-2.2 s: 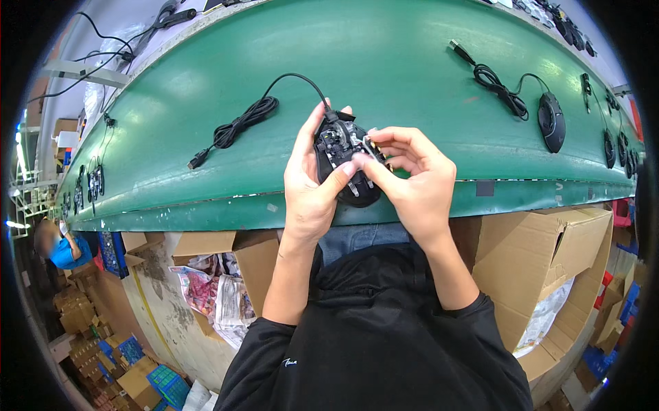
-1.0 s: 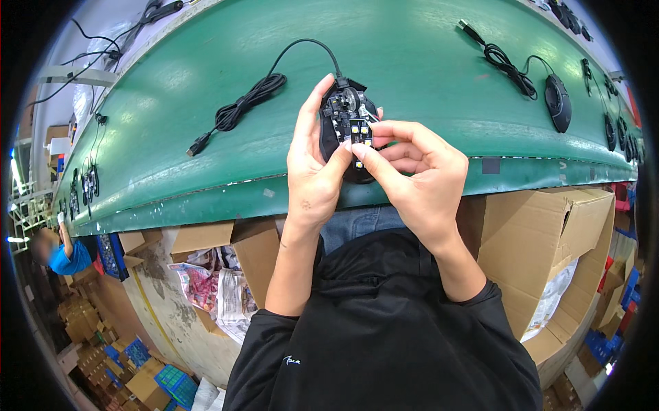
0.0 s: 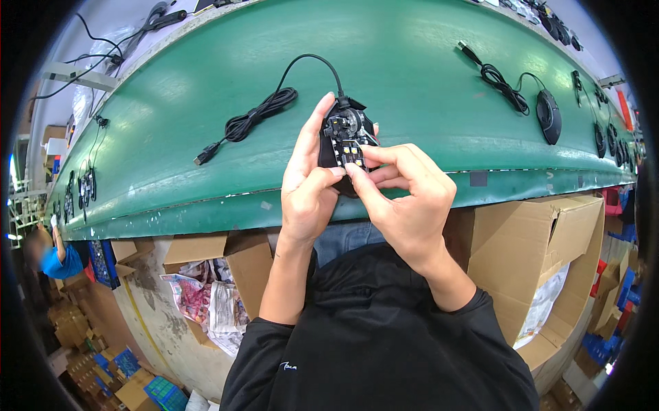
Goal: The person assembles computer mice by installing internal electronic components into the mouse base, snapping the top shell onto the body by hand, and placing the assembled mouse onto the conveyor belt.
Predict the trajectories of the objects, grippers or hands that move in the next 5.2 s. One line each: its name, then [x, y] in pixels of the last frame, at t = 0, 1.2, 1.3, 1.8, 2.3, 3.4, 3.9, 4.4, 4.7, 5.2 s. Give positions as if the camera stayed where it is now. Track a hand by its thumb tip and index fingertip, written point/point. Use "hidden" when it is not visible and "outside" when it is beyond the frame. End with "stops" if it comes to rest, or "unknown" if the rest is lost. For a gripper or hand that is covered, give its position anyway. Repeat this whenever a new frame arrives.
black wired mouse base: [346, 142] [335, 148] [340, 149] [325, 145] [311, 149] [349, 155] [339, 153] [340, 150] [328, 159] [335, 171]
black mouse top shell: hidden hidden hidden hidden hidden [582, 311] [418, 119] [384, 137] [334, 153] [343, 166]
left hand: [340, 175]/[332, 97] [336, 164]/[329, 102] [338, 165]/[332, 103] [343, 135]/[330, 114] [320, 136]/[306, 102] [362, 144]/[353, 119] [304, 127]/[340, 109] [293, 122]/[340, 99] [299, 136]/[331, 105] [307, 145]/[325, 105]
right hand: [359, 167]/[368, 150] [354, 158]/[356, 149] [359, 161]/[364, 149] [345, 177]/[350, 168] [559, 295]/[550, 285] [583, 306]/[589, 320] [426, 126]/[417, 86] [376, 163]/[389, 99] [338, 185]/[343, 121] [349, 203]/[336, 137]

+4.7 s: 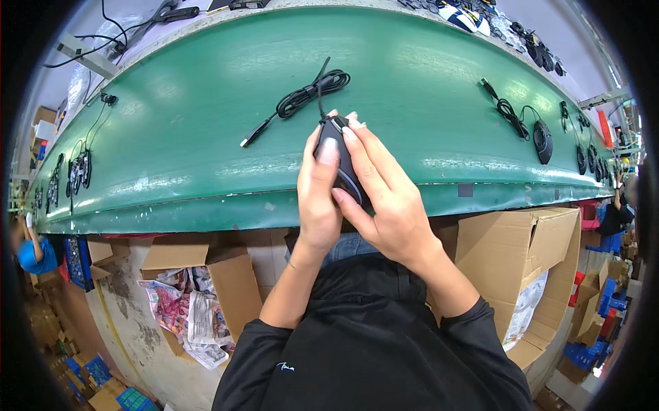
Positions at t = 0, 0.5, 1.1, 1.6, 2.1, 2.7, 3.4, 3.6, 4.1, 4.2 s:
black wired mouse base: [337, 164] [339, 176] [353, 186] [359, 189] [366, 192] [374, 199] [385, 185] [390, 183] [389, 174] [388, 174]
black mouse top shell: [342, 159] [350, 171] [360, 184] [367, 185] [368, 188] [364, 191] [370, 176] [371, 173] [374, 156] [374, 156]
left hand: [313, 139]/[341, 115] [322, 148]/[336, 115] [362, 168]/[350, 127] [325, 146]/[361, 120] [388, 186]/[374, 136] [288, 188]/[311, 154] [348, 206]/[331, 159] [350, 194]/[329, 154] [328, 168]/[313, 138] [327, 166]/[312, 138]
right hand: [343, 189]/[356, 130] [352, 208]/[348, 143] [355, 213]/[362, 155] [353, 213]/[363, 163] [358, 221]/[418, 144] [365, 234]/[383, 181] [408, 179]/[382, 161] [374, 198]/[384, 164] [364, 190]/[384, 150] [365, 190]/[385, 148]

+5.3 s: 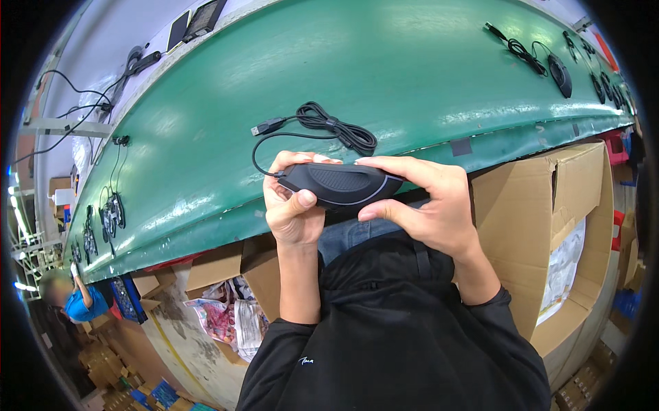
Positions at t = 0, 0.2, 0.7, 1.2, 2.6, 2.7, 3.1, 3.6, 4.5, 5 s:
black wired mouse base: [340, 187] [341, 187] [487, 50] [484, 54] [471, 71] stops
black mouse top shell: [342, 180] [343, 180] [487, 46] [484, 50] [472, 68] stops
black wired mouse base: [113, 214] [113, 214] [113, 214] [136, 187] [258, 180] [261, 181] [258, 183] [257, 181] [251, 182] [251, 181]
left hand: [311, 201]/[302, 158] [310, 203]/[297, 162] [214, 159]/[203, 146] [160, 178]/[145, 181] [280, 154]/[263, 120] [289, 155]/[265, 120] [297, 158]/[266, 120] [300, 160]/[259, 119] [293, 164]/[263, 114] [295, 168]/[264, 114]
right hand: [365, 212]/[369, 162] [363, 208]/[367, 166] [509, 56]/[499, 56] [495, 70]/[499, 59] [300, 151]/[304, 137] [304, 145]/[309, 136] [317, 140]/[314, 125] [310, 167]/[312, 156] [309, 175]/[312, 162] [309, 174]/[314, 162]

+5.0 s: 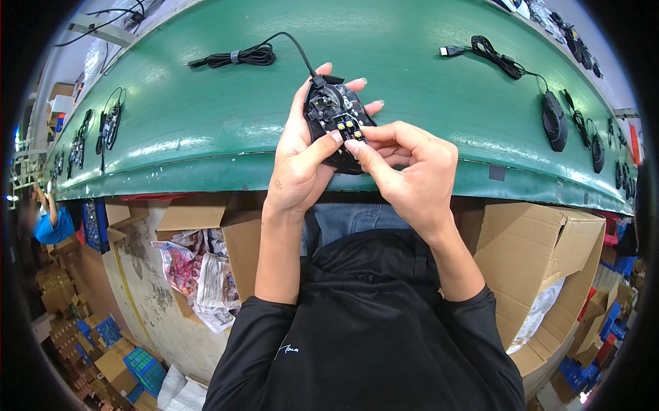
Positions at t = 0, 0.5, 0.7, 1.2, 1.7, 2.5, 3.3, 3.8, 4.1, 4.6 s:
black wired mouse base: [338, 123] [337, 120] [328, 118] [322, 123] [320, 124] [322, 128] [311, 133] [320, 130] [314, 129] [333, 127]
black mouse top shell: hidden hidden hidden hidden hidden hidden hidden hidden [545, 313] [437, 104]
left hand: [347, 132]/[328, 66] [336, 153]/[329, 67] [333, 144]/[322, 65] [329, 134]/[310, 68] [309, 111]/[312, 70] [336, 122]/[317, 80] [324, 125]/[310, 83] [335, 126]/[318, 81] [327, 125]/[309, 82] [332, 117]/[328, 87]
right hand: [357, 144]/[366, 134] [353, 150]/[358, 137] [352, 155]/[348, 137] [350, 134]/[364, 107] [332, 137]/[343, 108] [556, 304]/[563, 296] [564, 281]/[562, 273] [533, 245]/[537, 234] [547, 312]/[550, 313] [445, 128]/[459, 84]

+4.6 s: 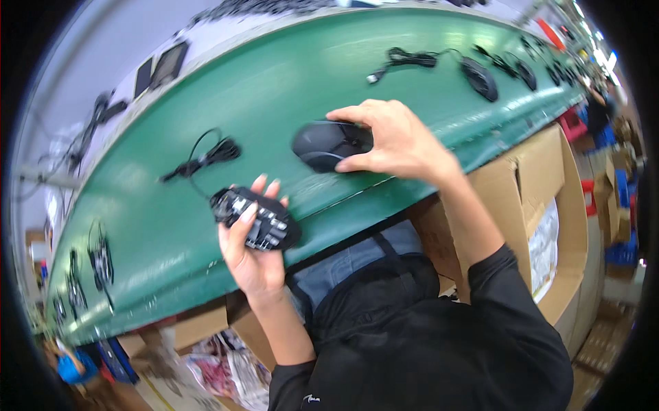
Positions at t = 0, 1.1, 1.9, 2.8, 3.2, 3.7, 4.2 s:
black wired mouse base: [255, 218] [259, 221] [263, 224] [290, 251] [283, 233] [279, 222] [279, 229]
black mouse top shell: [332, 145] [262, 214] [263, 217] [286, 242] [278, 223] [272, 205] [278, 222]
left hand: [249, 212]/[236, 185] [244, 196]/[265, 165] [264, 196]/[264, 157] [297, 279]/[245, 205] [278, 245]/[236, 224] [264, 225]/[234, 214] [248, 219]/[244, 187]
right hand: [349, 162]/[342, 113] [287, 224]/[263, 173] [295, 235]/[279, 158] [337, 191]/[312, 215] [308, 232]/[286, 196] [297, 228]/[279, 180] [327, 213]/[293, 202]

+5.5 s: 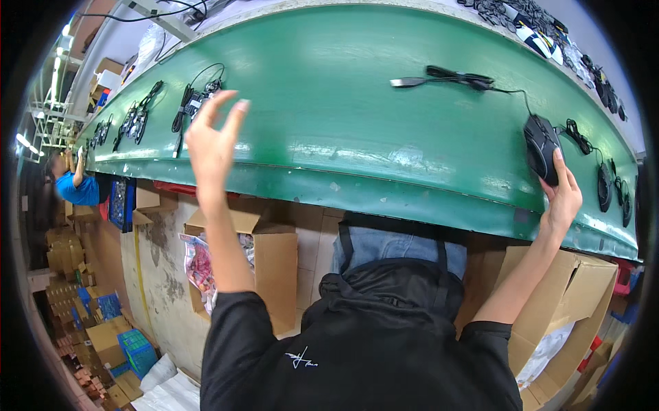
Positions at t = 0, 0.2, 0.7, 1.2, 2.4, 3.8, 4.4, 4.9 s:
black wired mouse base: [206, 101] [202, 108] [294, 93] [322, 117] [395, 153] [386, 151] [391, 162] [468, 182]
left hand: [241, 109]/[230, 100] [220, 114]/[200, 109] [285, 152]/[288, 135] [300, 127]/[319, 122] [400, 160]/[368, 98] [395, 164]/[369, 98] [371, 145]/[380, 107] [379, 146]/[360, 104]
right hand: [554, 152]/[555, 155] [563, 156]/[575, 163] [304, 133]/[304, 110] [340, 107]/[343, 97] [404, 175]/[410, 156] [391, 175]/[404, 133] [388, 173]/[393, 163] [403, 217]/[407, 184]

